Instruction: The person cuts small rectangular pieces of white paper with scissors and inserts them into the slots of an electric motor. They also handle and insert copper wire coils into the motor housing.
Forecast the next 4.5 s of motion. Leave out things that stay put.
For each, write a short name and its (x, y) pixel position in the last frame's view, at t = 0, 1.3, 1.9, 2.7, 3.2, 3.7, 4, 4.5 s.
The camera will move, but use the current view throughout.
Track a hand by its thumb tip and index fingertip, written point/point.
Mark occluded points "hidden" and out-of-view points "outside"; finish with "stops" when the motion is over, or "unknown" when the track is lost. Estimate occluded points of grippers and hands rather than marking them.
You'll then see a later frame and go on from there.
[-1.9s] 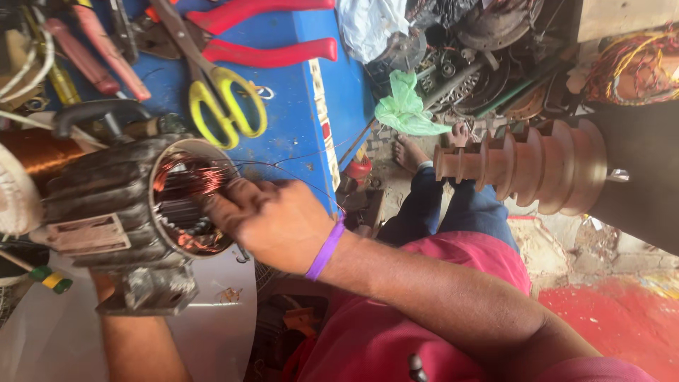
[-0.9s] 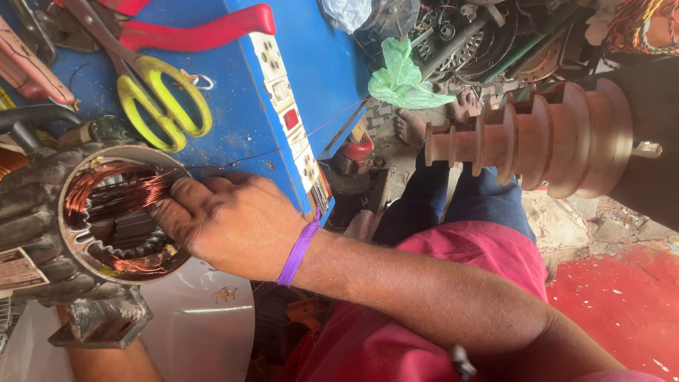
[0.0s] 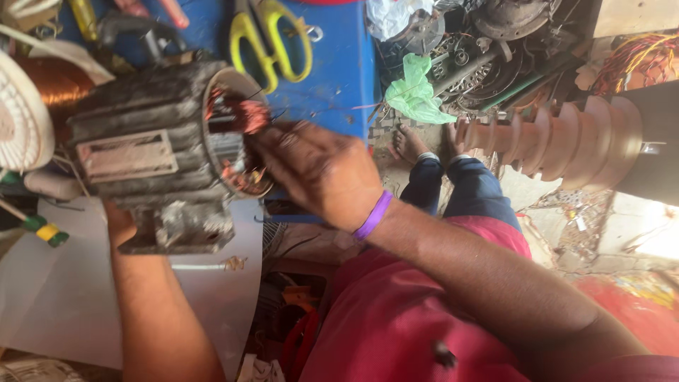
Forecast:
yellow-handled scissors: (260, 27) (260, 27) (260, 27) (260, 27) (260, 27) (260, 27) (260, 27) (229, 5)
narrow white paper strip: hidden hidden hidden hidden hidden (280, 152) (281, 249) (253, 290)
left hand: (96, 115)/(124, 96) (198, 188)/(184, 173) (158, 157)/(127, 131) (124, 139)/(141, 136) (121, 142)/(136, 137) (55, 218)/(55, 206) (222, 326)/(146, 303) (266, 310)/(262, 282)
right hand: (272, 157)/(260, 130) (402, 131)/(401, 107) (384, 132)/(384, 107) (260, 139)/(246, 118) (261, 154)/(249, 126) (326, 167)/(330, 175) (358, 249)/(338, 242) (232, 59)/(265, 50)

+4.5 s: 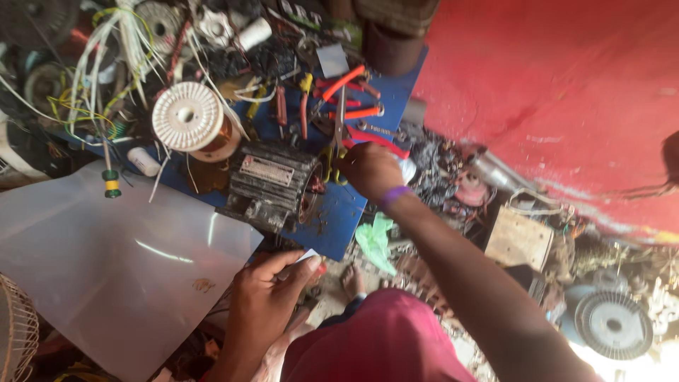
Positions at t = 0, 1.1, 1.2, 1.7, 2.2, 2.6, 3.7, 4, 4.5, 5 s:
yellow-handled scissors: (337, 143) (403, 305) (405, 303) (414, 306) (416, 258) (443, 201) (410, 128) (428, 141) (440, 151) (436, 154)
narrow white paper strip: (308, 256) (355, 241) (359, 241) (367, 244) (364, 246) (375, 198) (340, 142) (350, 150) (365, 160) (358, 160)
white rectangular paper piece: (332, 59) (332, 59) (332, 59) (332, 59) (332, 59) (332, 59) (348, 128) (358, 138) (373, 147) (362, 144)
left hand: (313, 265)/(309, 257) (350, 251)/(361, 257) (353, 252)/(364, 259) (361, 254)/(372, 265) (356, 253)/(361, 248) (340, 166)/(340, 166) (324, 135)/(328, 112) (326, 145)/(333, 124) (349, 161)/(358, 155) (347, 154)/(356, 152)
right hand: (335, 164)/(345, 167) (392, 334)/(415, 325) (395, 333)/(420, 327) (405, 329)/(431, 328) (390, 264)/(398, 244) (402, 222)/(410, 209) (368, 149)/(378, 150) (379, 164)/(391, 158) (393, 173)/(404, 165) (399, 178)/(404, 167)

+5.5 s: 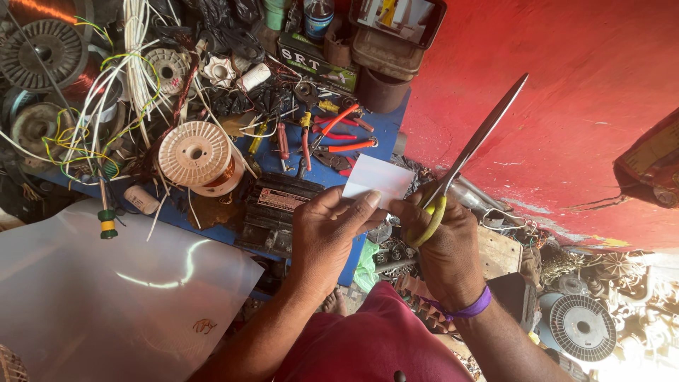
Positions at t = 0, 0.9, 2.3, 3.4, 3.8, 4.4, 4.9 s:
yellow-handled scissors: (445, 187) (368, 240) (367, 234) (366, 231) (359, 217) (428, 141) (420, 150)
narrow white paper strip: (380, 198) (334, 169) (336, 167) (337, 170) (335, 173) (319, 160) (321, 116)
white rectangular paper piece: (379, 181) (321, 153) (322, 152) (324, 155) (321, 157) (361, 155) (362, 146)
left hand: (372, 200)/(375, 197) (324, 171)/(329, 166) (326, 171)/(332, 169) (328, 173)/(333, 170) (326, 175)/(331, 174) (329, 171)/(335, 170) (347, 153)/(335, 142)
right hand: (408, 208)/(413, 201) (350, 259)/(356, 270) (346, 254)/(360, 270) (345, 251)/(356, 262) (343, 240)/(353, 255) (392, 158)/(394, 156) (397, 156)/(392, 157)

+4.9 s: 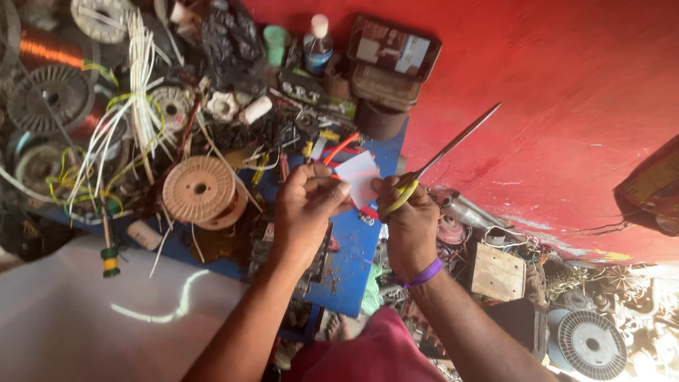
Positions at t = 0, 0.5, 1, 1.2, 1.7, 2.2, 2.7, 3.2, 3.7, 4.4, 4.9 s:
yellow-handled scissors: (416, 178) (356, 254) (347, 238) (348, 239) (344, 239) (340, 226) (334, 231) (387, 235) (387, 207) (343, 245) (338, 238)
white rectangular paper piece: (359, 177) (317, 150) (324, 158) (324, 158) (326, 160) (331, 170) (326, 179) (315, 187) (346, 203) (315, 165) (311, 162)
small white paper strip: hidden hidden hidden hidden hidden hidden hidden (287, 180) (329, 200) (289, 163) (287, 161)
left hand: (344, 184)/(332, 173) (299, 162)/(300, 146) (309, 173)/(306, 149) (309, 171)/(305, 146) (310, 173)/(306, 145) (313, 181)/(313, 154) (319, 183)/(291, 146) (306, 189)/(310, 174) (339, 208)/(340, 211) (305, 173)/(302, 155) (301, 170)/(304, 157)
right hand: (393, 185)/(388, 185) (343, 275)/(357, 288) (335, 258)/(346, 270) (335, 258)/(343, 268) (335, 255)/(345, 270) (327, 240)/(340, 262) (324, 246)/(338, 269) (370, 243)/(363, 242) (353, 231)/(358, 224) (330, 263)/(345, 277) (327, 255)/(341, 271)

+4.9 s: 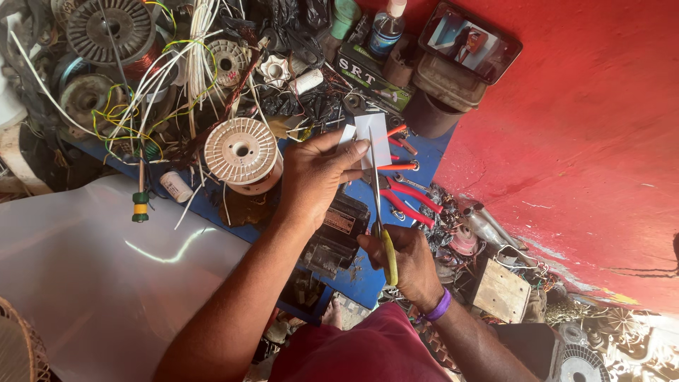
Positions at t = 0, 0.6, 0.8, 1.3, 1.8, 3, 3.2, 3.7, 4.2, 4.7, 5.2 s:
yellow-handled scissors: (381, 225) (379, 180) (376, 172) (386, 149) (369, 133) (412, 181) stops
white rectangular paper piece: (372, 141) (372, 115) (369, 108) (353, 111) hidden (416, 330) (419, 334) (417, 327) (393, 267) (366, 230) (362, 229)
small white paper strip: (347, 134) (349, 108) (348, 102) (340, 107) (349, 164) (409, 343) (404, 355) (391, 350) hidden hidden hidden
left hand: (361, 146)/(364, 134) (363, 118)/(364, 109) (361, 111)/(362, 103) (352, 114)/(354, 111) (371, 168)/(358, 195) (398, 334)/(419, 316) (396, 339)/(415, 322) (405, 330)/(411, 311) (317, 259)/(314, 250) (276, 188)/(288, 187) (259, 184)/(276, 183)
right hand: (363, 240)/(372, 258) (362, 197)/(369, 216) (360, 190)/(366, 206) (374, 164)/(373, 169) (373, 160)/(387, 145) (423, 335)/(424, 327) (432, 336)/(434, 330) (428, 327)/(436, 321) (400, 288)/(403, 277) (377, 253)/(376, 229) (371, 244)/(373, 228)

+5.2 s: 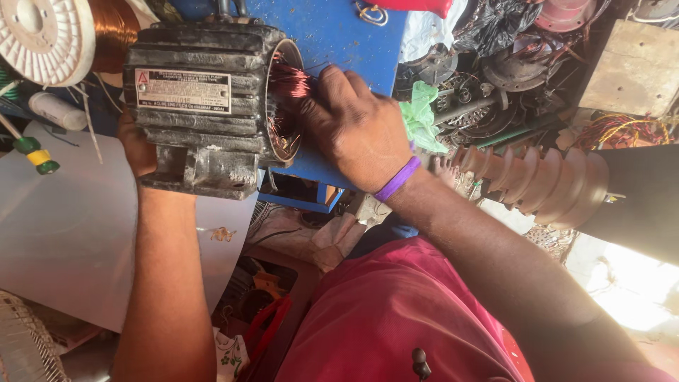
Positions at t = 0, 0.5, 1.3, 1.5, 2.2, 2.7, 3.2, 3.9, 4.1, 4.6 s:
black electric motor housing: (212, 104) (212, 104) (212, 104) (212, 104) (212, 104) (212, 104) (192, 100) (106, 161) (109, 147) (124, 106)
small white paper strip: hidden hidden hidden hidden hidden hidden (93, 121) outside outside hidden
left hand: (136, 88)/(156, 76) (123, 84)/(150, 68) (135, 80)/(159, 70) (130, 82)/(159, 66) (116, 76)/(153, 58) (146, 85)/(172, 72) (110, 122)/(117, 92) outside/(57, 75) outside/(47, 70) (45, 26)/(59, 35)
right hand: (309, 117)/(299, 91) (311, 119)/(300, 98) (305, 118)/(293, 96) (305, 111)/(296, 91) (317, 133)/(285, 100) (307, 140)/(284, 104) (264, 187)/(251, 122) (107, 159)/(160, 133) (114, 123)/(186, 140) (109, 67)/(153, 96)

